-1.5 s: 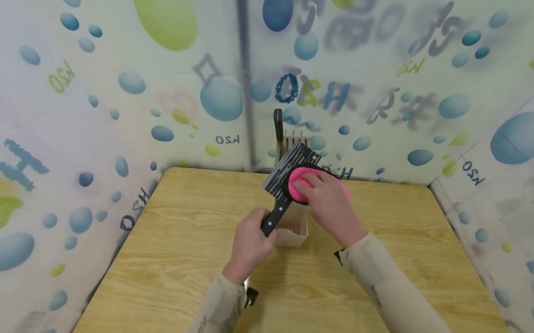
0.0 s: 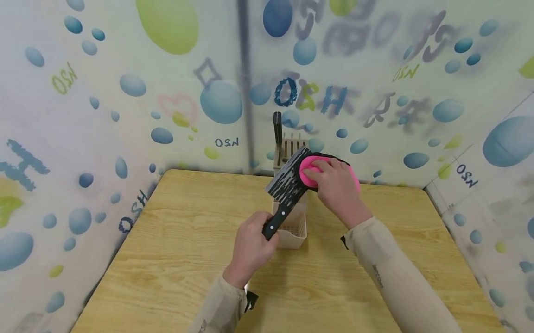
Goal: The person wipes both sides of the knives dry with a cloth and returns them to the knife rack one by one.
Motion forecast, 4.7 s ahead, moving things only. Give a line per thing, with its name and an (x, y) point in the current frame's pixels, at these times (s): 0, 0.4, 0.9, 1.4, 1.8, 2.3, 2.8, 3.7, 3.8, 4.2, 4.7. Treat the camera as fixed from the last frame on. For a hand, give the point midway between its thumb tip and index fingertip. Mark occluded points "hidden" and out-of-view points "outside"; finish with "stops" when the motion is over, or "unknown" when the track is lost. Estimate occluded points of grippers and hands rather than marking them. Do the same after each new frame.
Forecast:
pink cloth with black edge: (324, 172) (330, 167) (322, 175) (312, 186) (306, 192) (309, 188) (318, 178) (328, 164) (328, 164) (322, 170) (309, 182)
right hand: (308, 175) (315, 168) (305, 178) (292, 190) (283, 200) (289, 194) (301, 181) (315, 167) (314, 167) (305, 174) (288, 187)

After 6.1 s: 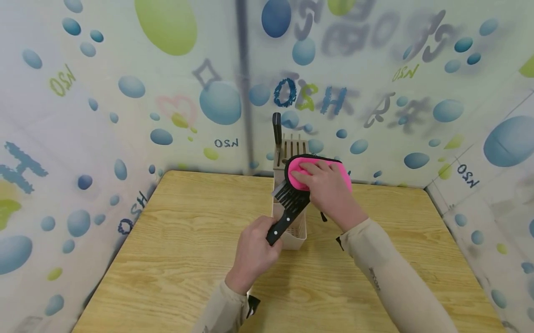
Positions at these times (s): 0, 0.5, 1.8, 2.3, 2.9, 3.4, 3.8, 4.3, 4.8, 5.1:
black cleaver with striped blade: (292, 197) (294, 197) (284, 184) (285, 180) (285, 179) (284, 184) (282, 185) (282, 182) stops
pink cloth with black edge: (315, 174) (324, 165) (303, 198) (302, 207) (302, 207) (309, 199) (314, 195) (306, 199) (298, 202) (300, 202)
left hand: (273, 234) (274, 233) (270, 228) (269, 226) (270, 226) (270, 228) (269, 228) (272, 225) (274, 220) (275, 221)
right hand: (298, 178) (312, 167) (285, 203) (275, 217) (276, 217) (291, 205) (298, 199) (289, 206) (280, 212) (282, 212)

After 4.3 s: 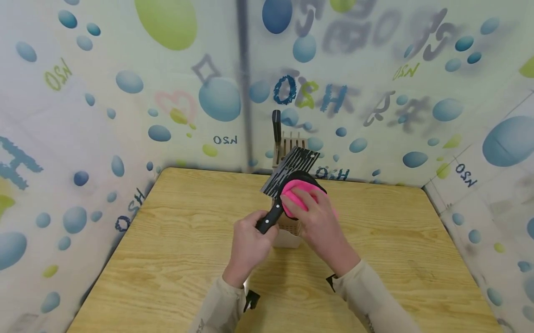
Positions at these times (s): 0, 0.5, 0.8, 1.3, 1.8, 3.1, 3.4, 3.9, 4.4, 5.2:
black cleaver with striped blade: (281, 180) (283, 177) (284, 179) (283, 181) (286, 186) (289, 182) (287, 181) (289, 183) stops
pink cloth with black edge: (305, 197) (298, 200) (299, 201) (303, 190) (312, 175) (299, 182) (295, 186) (299, 182) (310, 171) (310, 172)
right hand: (289, 204) (279, 210) (282, 210) (288, 198) (300, 181) (290, 185) (288, 189) (293, 182) (302, 166) (302, 168)

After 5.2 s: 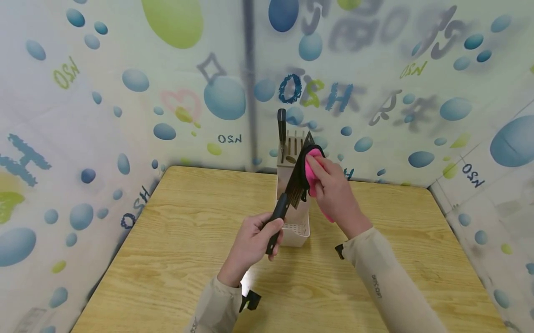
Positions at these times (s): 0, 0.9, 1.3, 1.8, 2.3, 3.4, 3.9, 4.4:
black cleaver with striped blade: (295, 186) (286, 177) (287, 178) (295, 186) (298, 188) (287, 180) (284, 178) (283, 176)
pink cloth with black edge: (315, 171) (298, 189) (300, 187) (313, 169) (322, 155) (298, 182) (294, 193) (294, 201)
left hand: (279, 225) (273, 220) (276, 219) (279, 224) (281, 226) (274, 217) (271, 216) (267, 216)
right hand: (307, 167) (290, 192) (292, 191) (303, 170) (314, 154) (287, 185) (282, 200) (282, 209)

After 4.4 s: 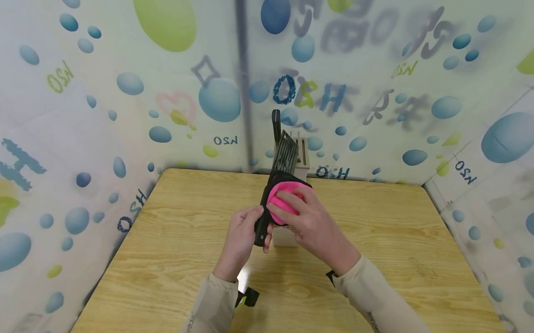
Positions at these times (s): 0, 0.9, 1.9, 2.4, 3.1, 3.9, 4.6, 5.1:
black cleaver with striped blade: (278, 176) (284, 184) (284, 184) (285, 185) (290, 189) (293, 191) (285, 184) (282, 181)
pink cloth with black edge: (289, 201) (297, 185) (298, 199) (298, 190) (307, 170) (322, 156) (315, 172) (307, 187)
left hand: (263, 215) (271, 222) (271, 224) (272, 226) (273, 231) (274, 235) (275, 224) (274, 223)
right hand: (277, 208) (286, 193) (280, 206) (284, 198) (299, 178) (310, 163) (305, 178) (295, 196)

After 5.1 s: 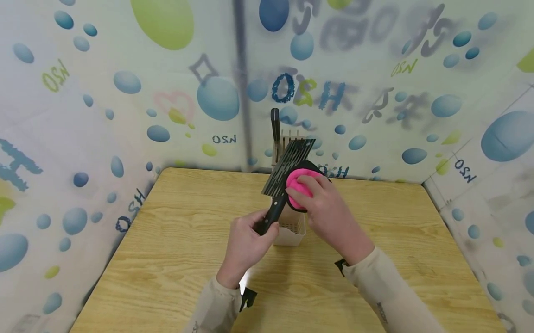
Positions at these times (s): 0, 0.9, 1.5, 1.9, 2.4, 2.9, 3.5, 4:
pink cloth with black edge: (306, 187) (316, 174) (321, 163) (311, 177) (301, 191) (300, 202) (302, 195) (309, 186)
right hand: (294, 195) (306, 181) (310, 170) (302, 183) (288, 198) (277, 213) (284, 206) (297, 193)

